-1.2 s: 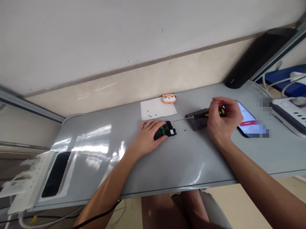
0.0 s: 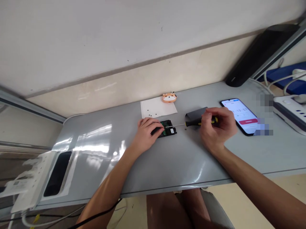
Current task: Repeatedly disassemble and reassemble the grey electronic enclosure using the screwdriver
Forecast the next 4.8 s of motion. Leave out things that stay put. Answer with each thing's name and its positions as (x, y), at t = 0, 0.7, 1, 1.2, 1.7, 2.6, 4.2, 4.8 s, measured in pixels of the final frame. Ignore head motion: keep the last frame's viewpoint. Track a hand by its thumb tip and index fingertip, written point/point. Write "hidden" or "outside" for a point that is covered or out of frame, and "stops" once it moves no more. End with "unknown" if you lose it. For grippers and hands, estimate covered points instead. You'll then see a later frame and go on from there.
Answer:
black and yellow screwdriver: (192, 123) (209, 122) (210, 122) (207, 123) (201, 126) (208, 113) (201, 112) (196, 116)
green circuit board: (167, 128) (168, 128) (169, 126) (169, 126) (169, 126) (169, 126) (174, 130) (179, 146)
tiny black screw: (185, 129) (185, 129) (185, 127) (178, 131) (173, 135) hidden (165, 111) (165, 111)
left hand: (162, 128)/(162, 129) (157, 124)/(158, 129) (177, 139)/(172, 143) (176, 137)/(172, 139) (175, 137)/(172, 139) (167, 108)/(165, 111) (177, 135)/(177, 117) (183, 154)/(181, 141)
right hand: (206, 111)/(204, 113) (227, 107)/(224, 109) (227, 105)/(225, 108) (226, 105)/(223, 108) (219, 107)/(216, 111) (225, 101)/(228, 101) (215, 102)/(216, 104) (207, 101)/(209, 107)

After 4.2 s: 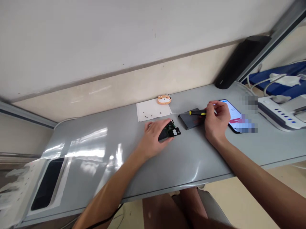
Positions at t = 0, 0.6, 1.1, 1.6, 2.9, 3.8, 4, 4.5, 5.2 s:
black and yellow screwdriver: (195, 113) (190, 116) (189, 118) (184, 118) (199, 109) (208, 110) (196, 117) (207, 118) (193, 130)
grey enclosure cover with orange lettering: (192, 119) (192, 119) (184, 121) (177, 121) stops
grey enclosure base tray: (162, 130) (160, 128) (157, 128) (152, 128) (151, 126) (151, 129) stops
green circuit board: (171, 130) (175, 146) (171, 143) stops
left hand: (173, 135)/(173, 118) (180, 154)/(178, 142) (162, 133)/(159, 138) (158, 131)/(156, 137) (165, 141)/(168, 139) (140, 122)/(130, 131) (141, 122)/(132, 133) stops
right hand: (207, 103)/(208, 105) (200, 102)/(201, 108) (198, 103)/(200, 109) (193, 106)/(193, 111) (215, 92)/(203, 104) (211, 96)/(204, 104) (198, 103)/(199, 108) (210, 106)/(214, 110) (191, 125)/(203, 128)

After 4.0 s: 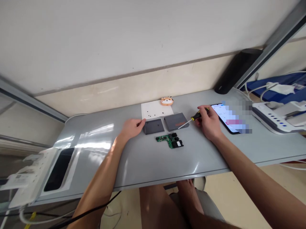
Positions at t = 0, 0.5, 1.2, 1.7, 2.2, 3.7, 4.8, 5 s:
black and yellow screwdriver: (195, 117) (205, 118) (192, 129) (203, 116) (198, 117) (202, 114) (207, 120) (200, 121)
left hand: (145, 120)/(136, 129) (145, 120)/(139, 130) (145, 120)/(138, 129) (141, 116)/(136, 125) (131, 113)/(130, 123) (144, 123)/(138, 132) stops
right hand: (197, 104)/(199, 109) (208, 108)/(212, 112) (190, 124)/(201, 126) (212, 104)/(213, 112) (204, 105)/(206, 113) (211, 105)/(213, 110) (214, 110)/(216, 114) (206, 112)/(209, 115)

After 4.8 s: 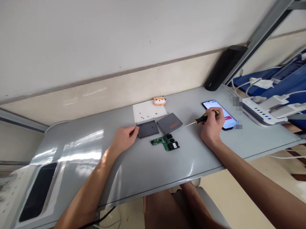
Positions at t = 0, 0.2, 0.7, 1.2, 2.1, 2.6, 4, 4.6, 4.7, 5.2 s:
black and yellow screwdriver: (201, 120) (194, 121) (191, 120) (199, 118) (181, 141) (166, 124) (172, 114) (170, 118) (170, 118) (173, 118)
green circuit board: (167, 142) (167, 142) (167, 142) (167, 142) (162, 142) (151, 128) (152, 130) stops
left hand: (138, 128)/(131, 138) (138, 128)/(131, 138) (138, 128)/(131, 138) (137, 127)/(131, 139) (133, 129)/(135, 129) (135, 131)/(139, 129) (147, 138)/(150, 129) (149, 143)/(155, 133) stops
right hand: (206, 109)/(209, 112) (199, 111)/(202, 114) (194, 109)/(199, 113) (206, 102)/(202, 110) (170, 147)/(166, 143) (156, 131)/(154, 128) (173, 113)/(172, 113) (171, 119)/(170, 119) (172, 119)/(170, 118) (175, 117)/(174, 117)

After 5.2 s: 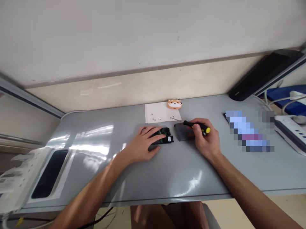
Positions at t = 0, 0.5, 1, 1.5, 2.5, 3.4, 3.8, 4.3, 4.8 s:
black and yellow screwdriver: (189, 124) (199, 128) (198, 130) (198, 132) (197, 136) (199, 136) (200, 136) (199, 136) (197, 137)
tiny black screw: (171, 118) (173, 122) (171, 125) (170, 127) (169, 134) (170, 134) (172, 134) (171, 134) (170, 135)
left hand: (157, 146)/(166, 139) (152, 134)/(154, 128) (149, 132)/(151, 134) (145, 130)/(148, 131) (155, 134)/(157, 130) (165, 145)/(167, 133) (158, 137)/(160, 129) (149, 134)/(150, 135) (165, 143)/(166, 133)
right hand: (192, 123)/(190, 123) (204, 123)/(197, 126) (202, 125)/(196, 128) (206, 127)/(198, 130) (205, 130)/(196, 135) (211, 130)/(198, 135) (211, 128)/(199, 134) (210, 129)/(199, 135) (207, 130)/(197, 136)

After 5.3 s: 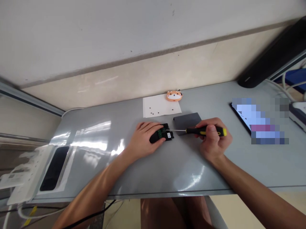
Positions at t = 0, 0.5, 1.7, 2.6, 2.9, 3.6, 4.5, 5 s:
black and yellow screwdriver: (195, 131) (194, 131) (192, 128) (192, 132) (191, 133) (189, 137) (169, 118) (169, 115)
left hand: (164, 137)/(164, 128) (164, 137)/(165, 127) (159, 130)/(161, 131) (165, 139)/(165, 123) (165, 139)/(165, 125) stops
right hand: (207, 122)/(196, 129) (205, 123)/(195, 129) (203, 116)/(196, 125) (202, 122)/(193, 129) (197, 126)/(191, 130) (190, 132)/(187, 134) (159, 116)/(171, 119) (158, 113)/(171, 115)

